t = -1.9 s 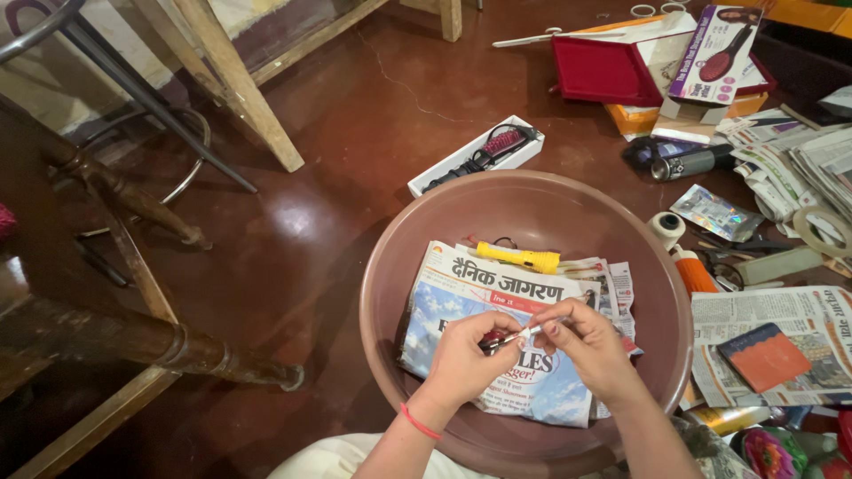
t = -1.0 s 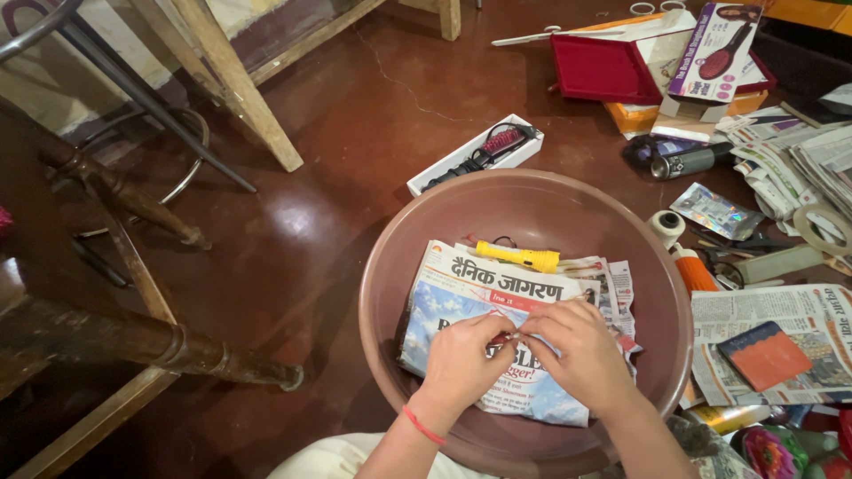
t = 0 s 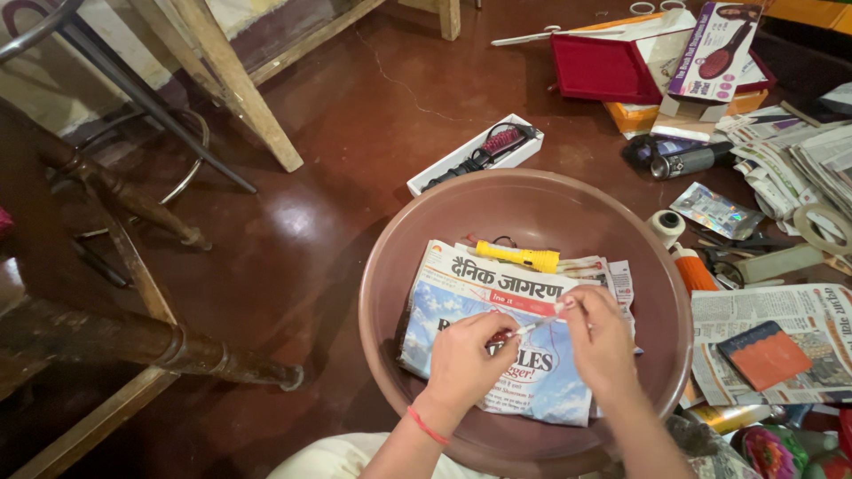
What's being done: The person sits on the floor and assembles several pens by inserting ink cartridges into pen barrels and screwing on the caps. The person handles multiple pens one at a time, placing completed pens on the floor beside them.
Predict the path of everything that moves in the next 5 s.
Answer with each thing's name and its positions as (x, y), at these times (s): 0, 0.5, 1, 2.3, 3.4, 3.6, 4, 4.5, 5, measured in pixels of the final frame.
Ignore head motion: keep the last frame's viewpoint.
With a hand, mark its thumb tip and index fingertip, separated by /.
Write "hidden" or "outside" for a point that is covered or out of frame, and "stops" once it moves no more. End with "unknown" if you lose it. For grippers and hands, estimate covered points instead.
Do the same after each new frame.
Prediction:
right hand: (569, 302)/(565, 299) (529, 326)/(536, 293) (527, 338)/(532, 302) (540, 337)/(535, 321) (542, 340)/(538, 330) (540, 340)/(536, 327) (540, 340)/(534, 324) (539, 346)/(528, 330) (539, 346)/(533, 339)

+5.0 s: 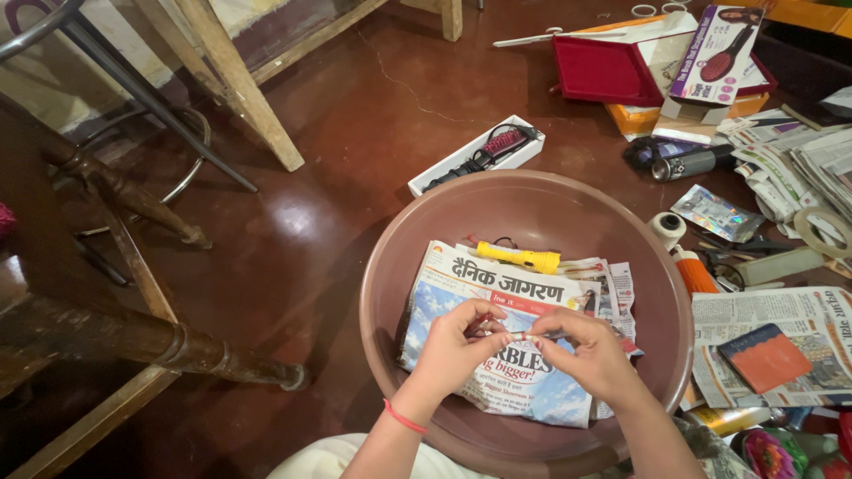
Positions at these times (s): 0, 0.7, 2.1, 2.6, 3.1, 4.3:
red and white pen: (519, 337) (519, 344) (516, 335) (518, 334) (520, 335) (533, 350)
left hand: (508, 340)/(504, 319) (505, 337)/(506, 334) (501, 330)/(493, 326) (500, 345)/(502, 336) (500, 348)/(499, 334) (521, 351)/(540, 364)
right hand: (540, 346)/(534, 338) (536, 354)/(532, 341) (538, 347)/(534, 335) (545, 344)/(541, 331) (541, 344)/(536, 335) (562, 322)/(547, 318)

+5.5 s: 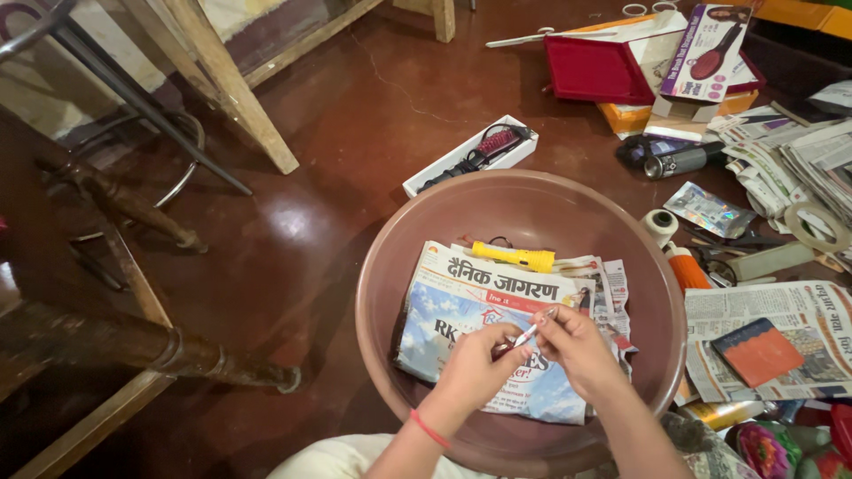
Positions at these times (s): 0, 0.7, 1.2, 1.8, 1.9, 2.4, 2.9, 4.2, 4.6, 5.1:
left hand: (524, 354)/(518, 342) (516, 351)/(513, 341) (529, 352)/(534, 362) (513, 352)/(505, 352) (514, 354)/(506, 351) (523, 352)/(534, 357) (522, 355)/(528, 356) (518, 346)/(530, 340) stops
right hand: (542, 319)/(535, 324) (533, 318)/(533, 329) (542, 319)/(528, 321) (528, 325)/(535, 338) (529, 322)/(534, 337) (543, 315)/(535, 322) (533, 318)/(534, 329) (539, 335)/(523, 326) stops

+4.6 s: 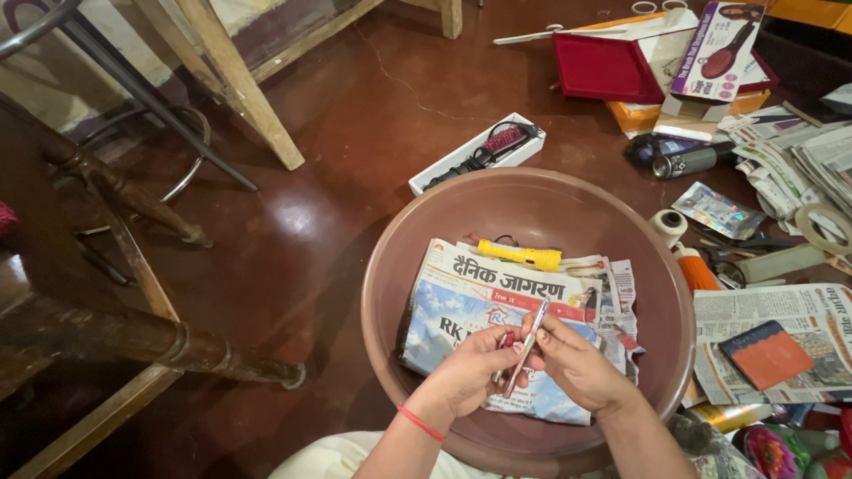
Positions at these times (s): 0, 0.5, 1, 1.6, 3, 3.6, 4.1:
red and white pen: (527, 345) (524, 344) (521, 343) (524, 344) (522, 346) (525, 327) (552, 294)
left hand: (520, 349)/(532, 341) (517, 344)/(529, 338) (516, 345)/(528, 342) (519, 348)/(530, 344) (520, 341)/(531, 340) (525, 335)/(524, 333) (543, 357)/(529, 359)
right hand: (543, 335)/(523, 327) (541, 330)/(522, 318) (533, 333)/(517, 330) (536, 336)/(520, 332) (545, 328)/(521, 321) (537, 314)/(531, 322) (543, 290)/(538, 289)

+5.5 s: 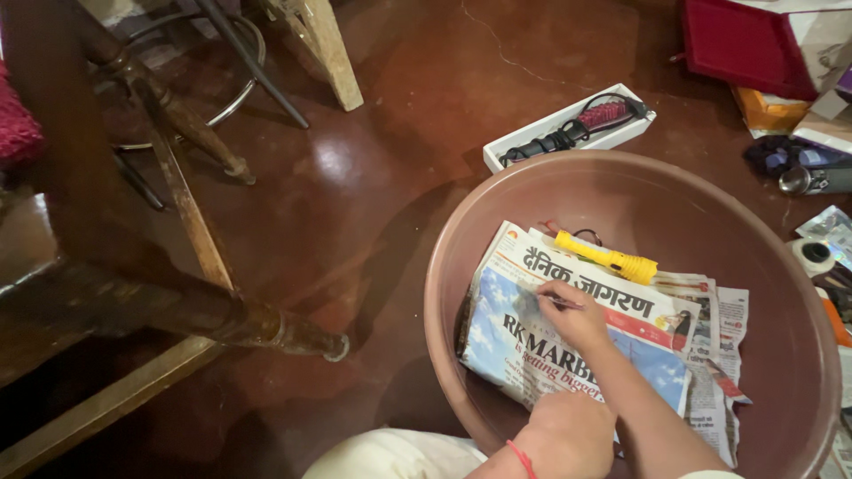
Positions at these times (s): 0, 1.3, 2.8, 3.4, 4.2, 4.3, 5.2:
red and white pen: (559, 301) (614, 343) (621, 381) (548, 400) (517, 459) (521, 464) (527, 462)
left hand: (598, 448)/(592, 438) (589, 434)/(575, 422) (553, 331)/(553, 318) (507, 359)/(519, 332) (523, 438)/(545, 405) (522, 448)/(547, 414) (521, 454)/(546, 418)
right hand: (542, 303)/(541, 294) (601, 354)/(600, 348) (610, 382)/(611, 371) (602, 459)/(609, 405) outside outside outside

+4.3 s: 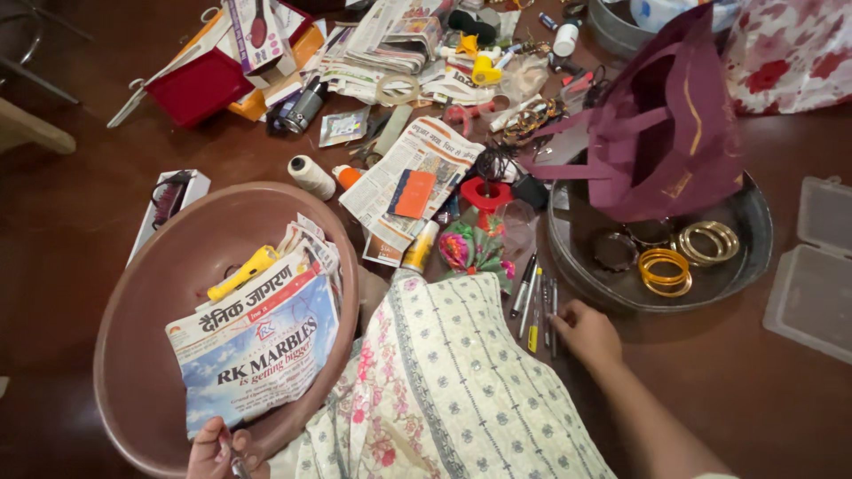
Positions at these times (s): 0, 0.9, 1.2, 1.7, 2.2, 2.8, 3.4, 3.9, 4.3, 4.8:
red and white pen: (234, 460) (242, 453) (240, 457) (247, 459) (254, 411) (211, 373) outside outside outside outside
silver pen: (528, 301) (534, 290) (537, 295) (524, 272) (370, 310) (289, 302) (296, 333) (314, 355) (313, 323) (332, 331)
left hand: (229, 451)/(214, 418) (234, 455)/(221, 418) (227, 450)/(221, 421) (245, 444)/(224, 410) (275, 414)/(285, 395) (225, 384)/(251, 385) (229, 389)/(252, 404) (223, 435)/(245, 463) (256, 423)/(260, 436) (267, 415)/(296, 425)
right hand: (551, 319)/(565, 320) (520, 324)/(527, 320) (523, 323)/(531, 314) (530, 290)/(533, 278) (335, 298)/(327, 307) (221, 312)/(226, 322) (220, 324)/(224, 340) (221, 349)/(228, 368) (250, 336)/(249, 345) (270, 330)/(278, 349)

